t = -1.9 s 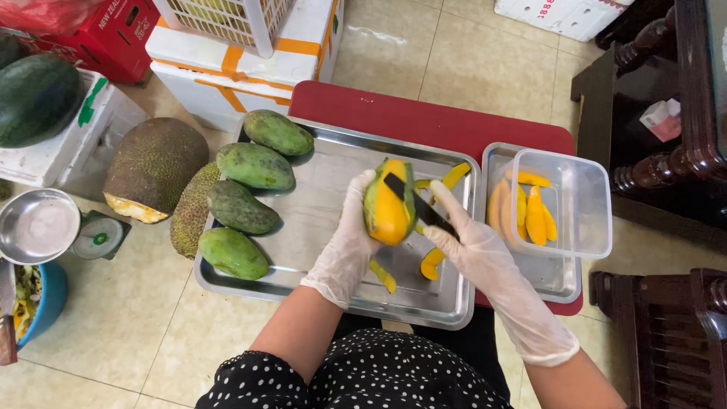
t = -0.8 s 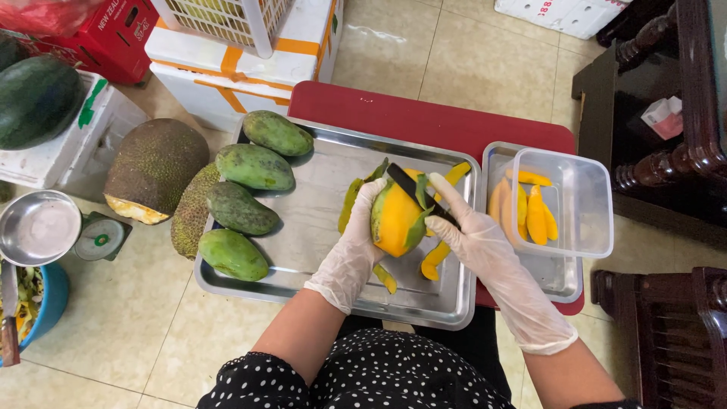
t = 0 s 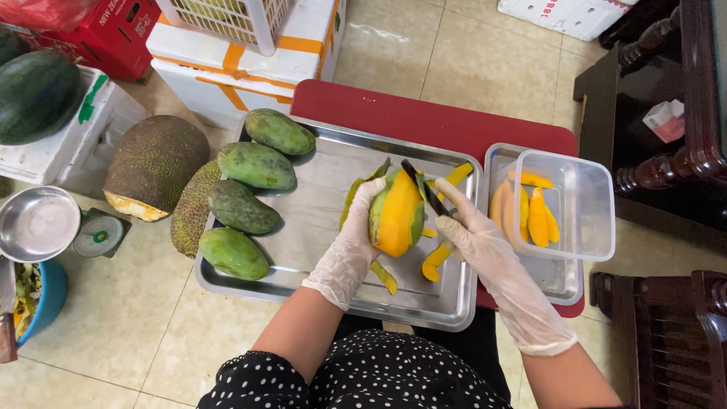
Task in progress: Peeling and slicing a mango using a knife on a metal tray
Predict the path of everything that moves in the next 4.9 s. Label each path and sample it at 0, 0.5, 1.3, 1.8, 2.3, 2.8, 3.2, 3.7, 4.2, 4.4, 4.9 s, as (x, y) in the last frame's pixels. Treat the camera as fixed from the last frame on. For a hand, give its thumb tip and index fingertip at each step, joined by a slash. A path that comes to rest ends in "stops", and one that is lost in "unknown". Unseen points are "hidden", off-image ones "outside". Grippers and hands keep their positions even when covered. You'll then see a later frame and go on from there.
partly peeled mango: (398, 214) (398, 215) (385, 212) (388, 220) (382, 216) (376, 215) (381, 215) (386, 203) (390, 204) (391, 205) (408, 219)
dark-bladed knife with wooden handle: (441, 209) (466, 211) (455, 243) (456, 233) (458, 253) (454, 266) (464, 243) (440, 258) (445, 253) (445, 251) (435, 225)
left hand: (390, 175)/(401, 179) (385, 183)/(398, 187) (375, 177)/(387, 184) (376, 191)/(388, 195) (367, 188)/(383, 196) (356, 191)/(387, 188) (363, 184)/(397, 191) (373, 174)/(392, 184) (378, 175)/(388, 191) (385, 177)/(392, 192) (395, 178)/(401, 193)
right hand: (437, 211)/(439, 181) (464, 205)/(454, 175) (446, 235)/(436, 205) (446, 238)/(440, 200) (447, 247)/(439, 200) (449, 252)/(434, 224) (464, 232)/(466, 203) (429, 276)/(430, 213) (438, 267)/(441, 214) (435, 264)/(440, 212) (423, 233)/(428, 186)

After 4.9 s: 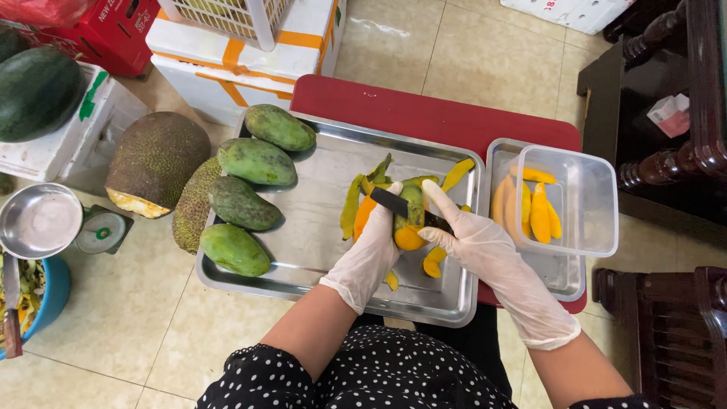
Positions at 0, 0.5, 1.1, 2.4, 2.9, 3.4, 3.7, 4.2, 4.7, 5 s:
partly peeled mango: (409, 216) (403, 215) (403, 218) (417, 222) (404, 214) (399, 210) (392, 193) (382, 177) (383, 174) (392, 174)
dark-bladed knife with wooden handle: (435, 222) (442, 222) (446, 220) (460, 211) (477, 197) (463, 211) (469, 219) (462, 238) (443, 254) (447, 247)
left hand: (395, 175)/(402, 190) (400, 177)/(403, 192) (402, 179)/(404, 188) (427, 193)/(433, 192) (403, 180)/(405, 188) (393, 172)/(404, 185) (374, 160)/(388, 172) (351, 148)/(383, 155) (360, 142)/(374, 150) (369, 151)/(382, 158)
right hand: (423, 230)/(428, 183) (429, 226)/(431, 189) (434, 228)/(436, 191) (453, 196)/(443, 178) (480, 187)/(462, 161) (454, 195)/(451, 161) (464, 208)/(463, 176) (461, 236)/(457, 198) (434, 266)/(445, 210) (436, 258)/(451, 205)

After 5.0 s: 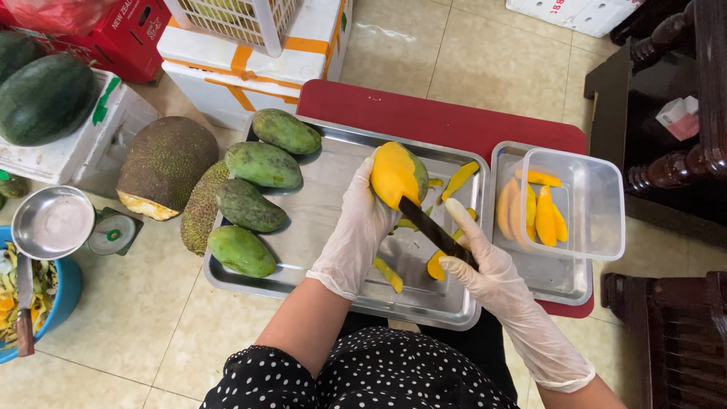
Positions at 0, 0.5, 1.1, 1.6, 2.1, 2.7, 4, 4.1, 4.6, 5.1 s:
partly peeled mango: (399, 176) (407, 186) (410, 190) (409, 186) (419, 193) (419, 192) (421, 204) (422, 204) (423, 214) (385, 214)
dark-bladed knife with wooden handle: (453, 249) (457, 242) (466, 211) (461, 230) (450, 212) (452, 208) (460, 192) (461, 190) (462, 189) (474, 192)
left hand: (375, 153)/(389, 160) (398, 161)/(410, 171) (403, 156)/(410, 168) (396, 158)/(399, 172) (407, 159)/(410, 167) (411, 157)/(416, 148) (425, 167)/(427, 154) (424, 167)/(428, 153) (426, 184)/(434, 169) (387, 191)/(386, 186)
right hand: (442, 260)/(457, 207) (443, 252)/(457, 202) (460, 229)/(462, 172) (449, 243)/(458, 191) (433, 220)/(444, 177) (441, 216)/(453, 167) (453, 197)/(460, 161) (451, 196)/(458, 158) (454, 194)/(457, 159) (466, 210)/(467, 163)

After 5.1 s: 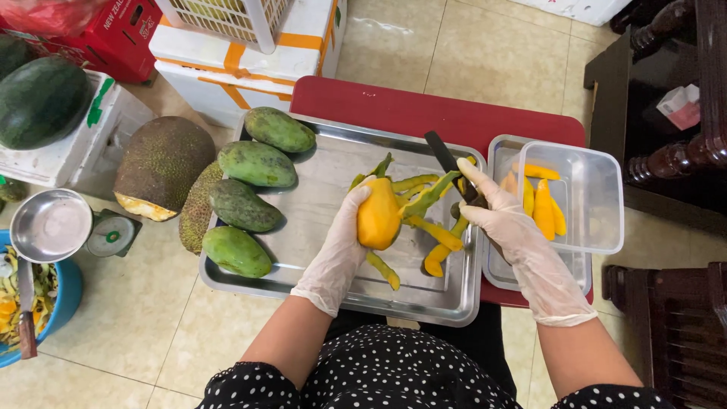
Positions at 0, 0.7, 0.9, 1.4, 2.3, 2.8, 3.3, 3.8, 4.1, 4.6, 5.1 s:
partly peeled mango: (379, 212) (382, 202) (390, 199) (390, 187) (400, 192) (396, 189) (397, 193) (402, 199) (397, 195) (394, 196) (396, 201)
dark-bladed knife with wooden handle: (467, 189) (460, 191) (464, 189) (440, 236) (429, 223) (443, 225) (439, 213) (443, 209) (446, 208) (453, 206) (454, 200)
left hand: (380, 189)/(380, 184) (370, 177)/(367, 176) (379, 171)/(384, 174) (376, 159)/(389, 169) (389, 159)/(399, 170) (386, 159)/(394, 171) (388, 163)/(396, 172) (396, 162)/(405, 171) (400, 161)/(408, 171) (395, 164)/(407, 173) (398, 171)/(411, 179)
right hand: (460, 207)/(460, 159) (454, 211)/(449, 182) (456, 209)/(440, 188) (428, 248)/(430, 182) (423, 239)/(427, 181) (431, 237)/(445, 173) (429, 225)/(442, 172) (427, 216)/(441, 160) (437, 220)/(450, 164) (441, 221)/(457, 164) (442, 211)/(456, 158)

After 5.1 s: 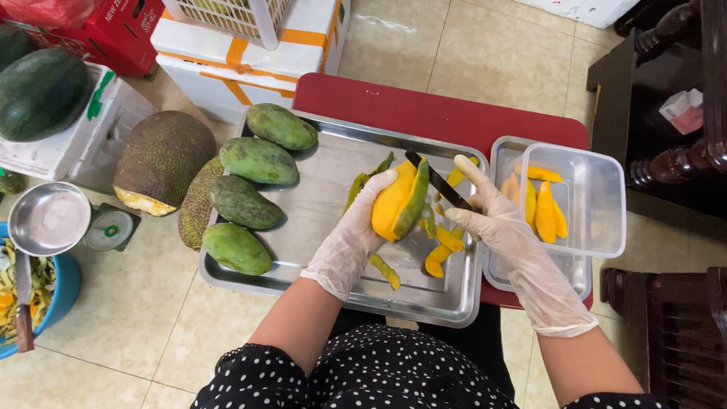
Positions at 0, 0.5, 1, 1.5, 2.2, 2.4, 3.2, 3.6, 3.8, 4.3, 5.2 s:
partly peeled mango: (400, 201) (404, 213) (387, 192) (391, 179) (391, 186) (390, 186) (398, 188) (398, 188) (401, 189) (408, 195) (409, 197)
dark-bladed knife with wooden handle: (458, 201) (470, 192) (476, 217) (450, 244) (448, 242) (447, 241) (447, 231) (446, 223) (447, 220) (444, 211) (455, 205)
left hand: (402, 171)/(415, 180) (405, 188)/(405, 173) (381, 172)/(390, 174) (386, 155)/(403, 167) (383, 160)/(398, 178) (384, 161)/(399, 178) (392, 162)/(407, 174) (396, 161)/(408, 172) (398, 163)/(409, 173) (398, 165)/(406, 171) (412, 168)/(421, 169)
right hand: (445, 213)/(460, 159) (459, 192)/(464, 157) (453, 207)/(457, 170) (435, 259)/(443, 200) (436, 258)/(441, 198) (438, 258)/(441, 197) (435, 248)/(446, 184) (435, 236)/(447, 178) (431, 234)/(443, 179) (433, 222)/(443, 170) (449, 216)/(462, 171)

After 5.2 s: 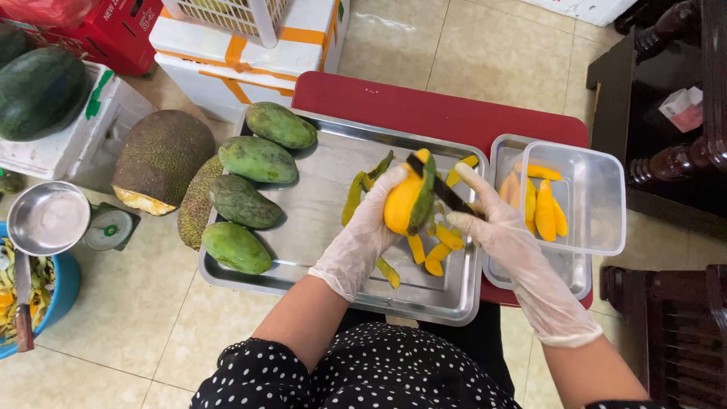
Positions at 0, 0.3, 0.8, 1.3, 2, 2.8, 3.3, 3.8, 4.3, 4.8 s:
partly peeled mango: (409, 194) (409, 201) (407, 215) (378, 200) (378, 188) (385, 192) (400, 205) (394, 195) stops
dark-bladed knife with wooden handle: (454, 202) (459, 199) (453, 199) (482, 185) (440, 248) (438, 238) (430, 219) (444, 227) (444, 223) (443, 214)
left hand: (412, 166)/(420, 167) (413, 171)/(422, 174) (414, 190)/(429, 184) (370, 176)/(394, 185) (363, 161)/(389, 175) (378, 164)/(397, 180) (390, 169)/(404, 184) (392, 163)/(407, 180) (393, 161)/(403, 175) (396, 164)/(406, 174)
right hand: (449, 214)/(462, 168) (449, 206)/(458, 164) (447, 200)/(444, 166) (478, 190)/(479, 164) (420, 260)/(430, 195) (423, 254)/(429, 196) (412, 228)/(416, 183) (425, 228)/(431, 183) (433, 228)/(439, 186) (435, 219)/(441, 181)

